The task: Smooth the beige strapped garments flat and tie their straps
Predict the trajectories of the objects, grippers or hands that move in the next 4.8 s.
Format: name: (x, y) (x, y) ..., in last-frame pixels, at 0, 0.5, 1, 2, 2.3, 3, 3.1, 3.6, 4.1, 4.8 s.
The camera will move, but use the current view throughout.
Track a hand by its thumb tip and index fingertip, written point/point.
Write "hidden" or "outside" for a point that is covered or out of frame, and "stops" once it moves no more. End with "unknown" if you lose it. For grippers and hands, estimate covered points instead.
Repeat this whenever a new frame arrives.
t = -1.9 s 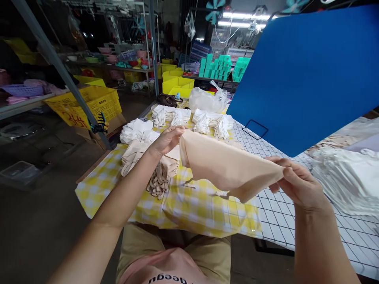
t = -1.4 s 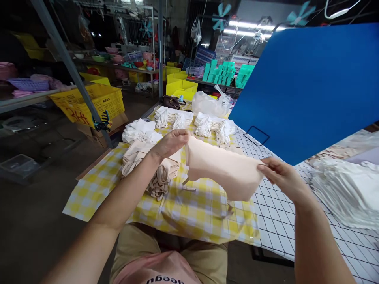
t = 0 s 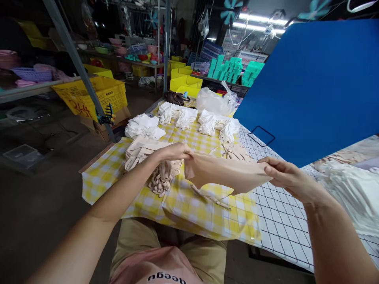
beige strapped camisole: (226, 173) (268, 200) (231, 209) (212, 183) (216, 185) (215, 186) (215, 185) (212, 182) stops
left hand: (190, 160)/(193, 164) (200, 161)/(192, 158) (197, 177)/(191, 181) (196, 187)/(197, 176) (207, 190)/(206, 177) (205, 193)/(201, 177) (214, 199)/(214, 183) (236, 223)/(232, 199) (238, 224)/(233, 199) (234, 205)/(232, 212)

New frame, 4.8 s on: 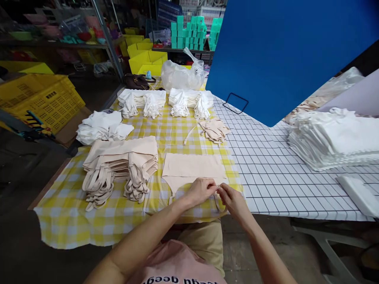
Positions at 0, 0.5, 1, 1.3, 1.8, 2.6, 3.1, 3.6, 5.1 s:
left hand: (217, 187)/(216, 193) (206, 182)/(207, 186) (204, 174)/(205, 177) (204, 173)/(206, 175) (204, 173)/(205, 176) (202, 184)/(207, 176) (201, 185)/(205, 177) (179, 192)/(183, 179) (180, 191)/(184, 190)
right hand: (218, 187)/(219, 195) (214, 183)/(210, 187) (212, 174)/(212, 180) (213, 173)/(213, 180) (212, 172)/(211, 178) (224, 192)/(220, 197) (226, 210)/(224, 208) (168, 220)/(167, 226) (178, 185)/(180, 188)

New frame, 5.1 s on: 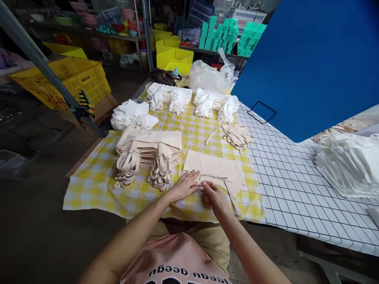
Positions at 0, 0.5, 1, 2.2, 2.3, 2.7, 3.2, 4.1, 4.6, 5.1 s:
left hand: (199, 188)/(201, 188) (198, 189)/(204, 186) (198, 189)/(205, 185) (201, 176)/(200, 179) (202, 176)/(203, 176) (203, 170)/(203, 172) (204, 169)/(204, 171) (193, 175)/(202, 175) (188, 156)/(189, 151) (194, 158)/(194, 157)
right hand: (201, 181)/(200, 185) (212, 168)/(212, 171) (231, 160)/(227, 164) (208, 178)/(205, 182) (210, 176)/(208, 179) (208, 171)/(207, 175) (209, 169)/(206, 172) (205, 201)/(205, 196) (244, 171)/(243, 173) (235, 166)/(240, 168)

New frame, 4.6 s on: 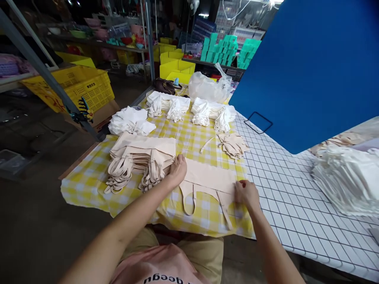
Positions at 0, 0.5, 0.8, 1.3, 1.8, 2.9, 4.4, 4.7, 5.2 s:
beige strapped camisole: (210, 179) (209, 180) (219, 161) (206, 192) (205, 192) (141, 145) (148, 145) (144, 145) (144, 145)
left hand: (182, 164)/(184, 158) (188, 165)/(188, 164) (195, 148)/(191, 149) (170, 191)/(179, 195) (169, 195)/(183, 195) (50, 117)/(73, 122) (131, 138)/(128, 132) (182, 168)/(187, 163) (195, 182)/(198, 177)
right hand: (237, 182)/(238, 184) (229, 176)/(235, 178) (248, 164)/(251, 167) (238, 214)/(237, 214) (237, 209)/(233, 209) unknown

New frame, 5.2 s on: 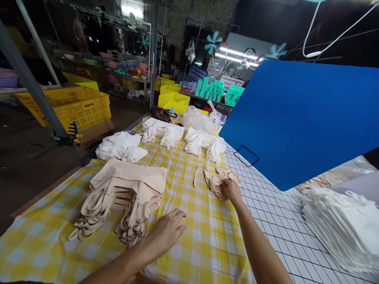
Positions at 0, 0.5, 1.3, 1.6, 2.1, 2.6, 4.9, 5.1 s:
beige strapped camisole: (218, 182) (192, 223) (204, 229) (204, 231) (195, 222) (228, 224) hidden outside
left hand: (183, 226)/(187, 219) (193, 196)/(198, 188) (197, 233)/(195, 220) (191, 224)/(196, 225) (212, 253)/(214, 250) (209, 253)/(208, 256) outside/(98, 283) (172, 224)/(164, 221)
right hand: (224, 183)/(219, 182) (203, 193)/(198, 194) (227, 220)/(219, 214) (224, 229)/(220, 216) (212, 210)/(202, 203) (261, 203)/(247, 188) unknown

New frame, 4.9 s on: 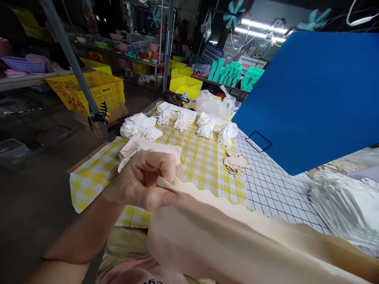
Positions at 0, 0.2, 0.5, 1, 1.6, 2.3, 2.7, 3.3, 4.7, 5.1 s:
beige strapped camisole: (249, 241) (234, 225) (210, 205) (208, 195) (210, 192) (210, 192) (213, 193) (207, 191) (215, 192) (214, 193)
left hand: (180, 191)/(157, 186) (192, 179)/(185, 178) (188, 180)/(192, 177) (189, 174)/(191, 166) (198, 185)/(200, 172) (197, 188)/(198, 176) (209, 197)/(210, 184) (231, 228)/(236, 211) (271, 247)/(272, 243) (258, 233)/(256, 248)

